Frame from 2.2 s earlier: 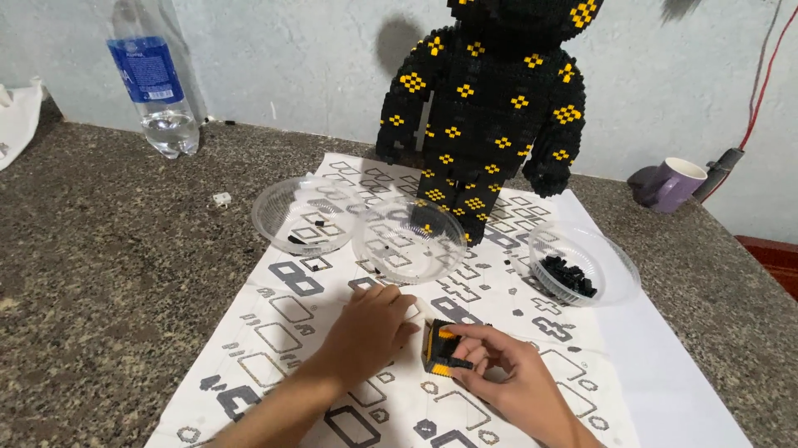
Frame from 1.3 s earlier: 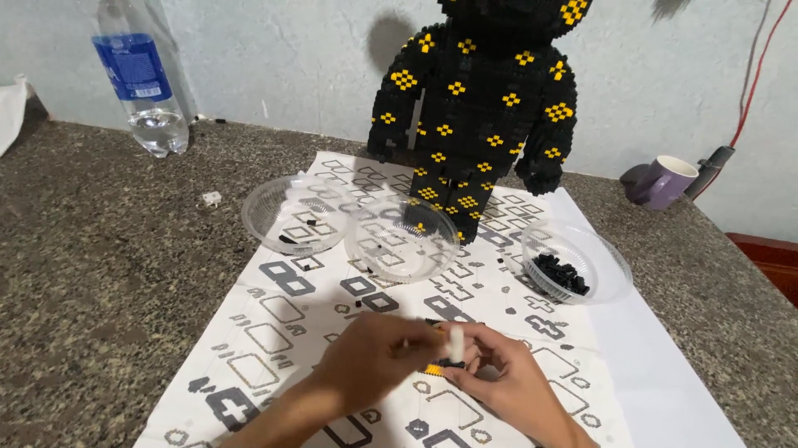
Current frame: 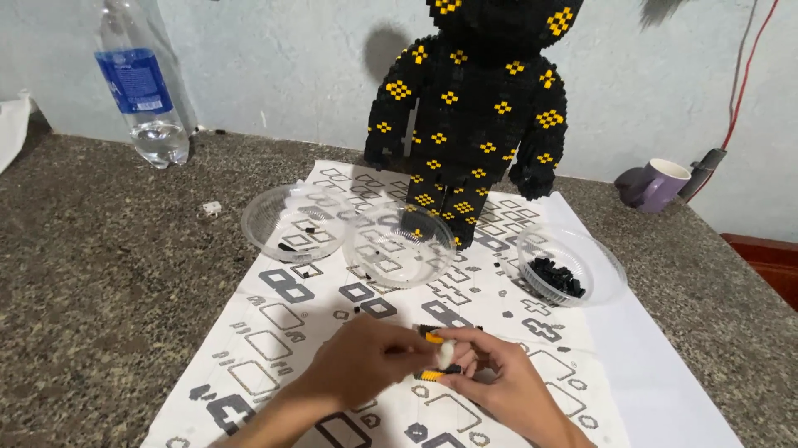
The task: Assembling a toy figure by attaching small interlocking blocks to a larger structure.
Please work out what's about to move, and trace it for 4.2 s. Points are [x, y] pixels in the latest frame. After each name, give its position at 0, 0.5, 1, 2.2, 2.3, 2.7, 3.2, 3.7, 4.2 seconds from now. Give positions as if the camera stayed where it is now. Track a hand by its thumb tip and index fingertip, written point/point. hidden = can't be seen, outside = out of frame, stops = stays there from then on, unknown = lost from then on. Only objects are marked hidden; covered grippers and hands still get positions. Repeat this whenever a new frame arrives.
small white plastic mallet: [443, 355] [449, 349] [394, 308] [388, 330] stops
left hand: [436, 359]/[436, 360] [450, 352]/[443, 363] [379, 312]/[386, 310] [380, 332]/[377, 332] [380, 338]/[375, 339] [376, 364]/[381, 362] [418, 347]/[424, 344] [416, 341]/[421, 337] [273, 235]/[270, 226]
right hand: [437, 379]/[432, 336] [439, 379]/[435, 335] [507, 309]/[500, 297] [445, 382]/[440, 342] [446, 378]/[440, 341] [450, 379]/[443, 343] [442, 376]/[439, 365] stops

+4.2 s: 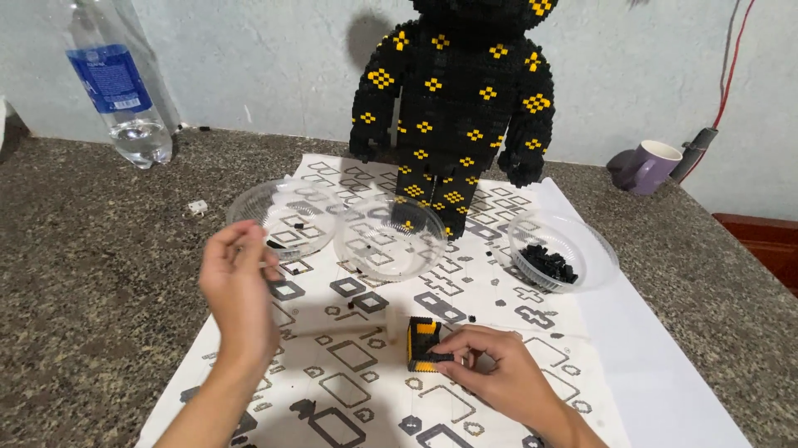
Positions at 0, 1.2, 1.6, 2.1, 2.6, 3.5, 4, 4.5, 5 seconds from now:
small white plastic mallet: [355, 329] [355, 329] [355, 329] [355, 329] [355, 329] [394, 315] [410, 310] [427, 335] [429, 335]
left hand: [259, 235]/[255, 226] [428, 367]/[433, 359] [434, 372]/[428, 366] [427, 371]/[424, 371] [429, 372]/[428, 368] [401, 313]/[397, 309] [409, 316]/[413, 326] [417, 344]/[418, 353] [418, 344]/[428, 345]
right hand: [436, 366]/[432, 356] [436, 371]/[444, 354] [440, 375]/[443, 358] [440, 377]/[442, 359] [438, 376]/[441, 359] [442, 365]/[446, 341] [436, 364]/[433, 331] stops

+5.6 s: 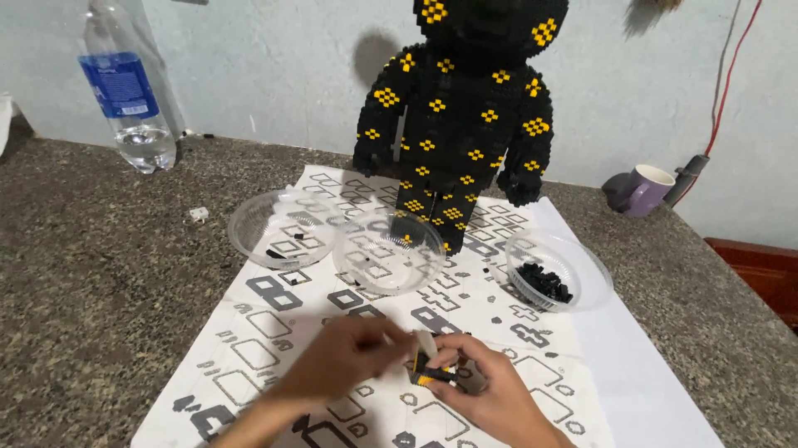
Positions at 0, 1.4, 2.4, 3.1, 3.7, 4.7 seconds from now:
small black and yellow block assembly: [431, 366] [429, 358] [429, 369] [431, 374] [431, 377] [415, 388]
small white plastic mallet: [423, 343] [329, 332] stops
clear plastic bowl of black blocks: [555, 273] [554, 271] [485, 296] stops
left hand: [415, 343]/[413, 361] [414, 382]/[422, 359] [422, 373]/[418, 358] [424, 378]/[421, 362] [422, 376]/[427, 358] [406, 364]/[423, 351]
right hand: [429, 384]/[430, 347] [521, 304]/[543, 288] [506, 314]/[510, 290] [473, 345]/[471, 312] [483, 352]/[477, 308] [480, 346]/[471, 322]

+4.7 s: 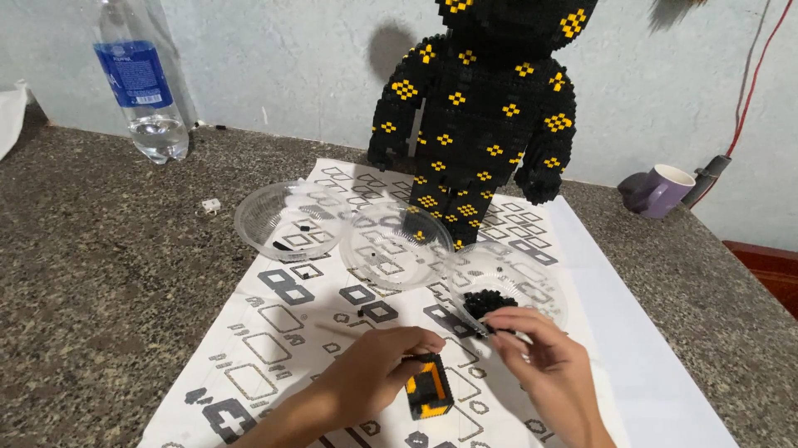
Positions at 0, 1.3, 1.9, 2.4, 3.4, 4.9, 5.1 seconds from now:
small black and yellow block assembly: [428, 387] [427, 386] [424, 392] [444, 383] stops
thin black block: [480, 329] hidden [434, 339] hidden hidden [456, 371] [457, 370]
left hand: [419, 363]/[437, 350] [423, 333]/[432, 320] [426, 337]/[427, 338] [436, 380]/[440, 379] [418, 365]/[434, 360] [450, 371]/[445, 363] [451, 370]/[446, 364]
right hand: [496, 346]/[487, 321] [433, 417]/[435, 318] [428, 420]/[431, 324] [431, 414]/[432, 344] [473, 348]/[451, 347] [465, 374]/[454, 344] [469, 371]/[460, 339]

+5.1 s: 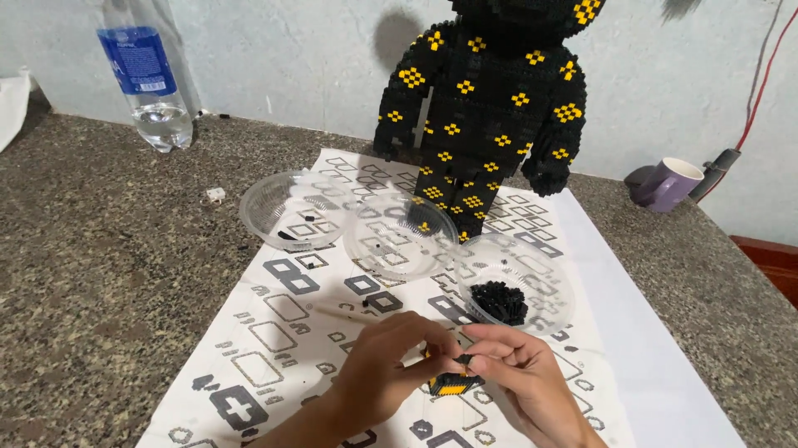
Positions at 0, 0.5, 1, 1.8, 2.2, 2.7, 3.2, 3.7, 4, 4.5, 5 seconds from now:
clear plastic bowl of black blocks: [512, 289] [512, 289] [512, 289] [521, 297] [522, 299] [527, 302] [523, 302] [523, 300] [517, 302] [514, 300] [510, 297]
left hand: [455, 359]/[451, 354] [459, 363]/[458, 351] [414, 314]/[420, 306] [421, 338]/[432, 332] [421, 339]/[430, 332] [419, 337]/[429, 333] [421, 337]/[430, 333] [423, 337]/[429, 334] [415, 336]/[425, 334] [419, 339]/[423, 335] [429, 339]/[432, 341]
right hand: [472, 361]/[464, 330] [475, 361]/[464, 333] [550, 290]/[544, 290] [502, 336]/[487, 298] [496, 346]/[478, 312] [494, 342]/[481, 305] [484, 340]/[479, 296] [480, 336]/[489, 283] [488, 331]/[474, 289] [476, 330]/[466, 291] [470, 327]/[461, 297]

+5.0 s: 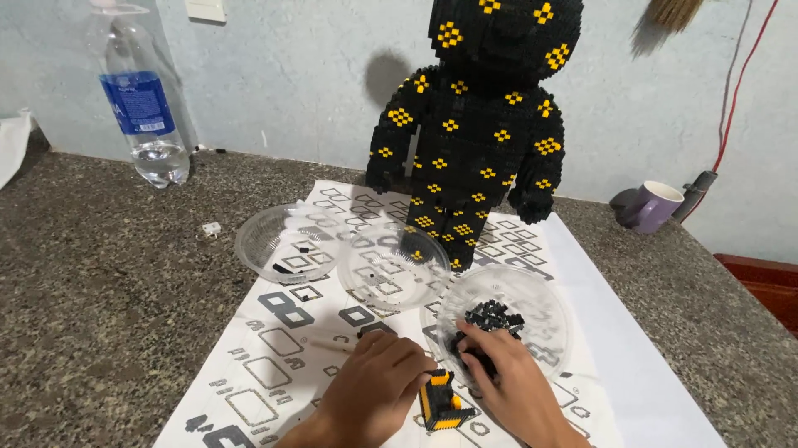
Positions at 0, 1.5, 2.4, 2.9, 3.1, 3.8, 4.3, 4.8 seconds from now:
left hand: [425, 370]/[428, 371] [452, 388]/[457, 386] [430, 402]/[434, 395] [432, 413]/[430, 404] [430, 413]/[427, 406] [423, 409]/[419, 409] [423, 411]/[422, 406] [424, 414]/[418, 412]
right hand: [465, 356]/[455, 326] [459, 396]/[458, 335] [439, 414]/[433, 362] stops

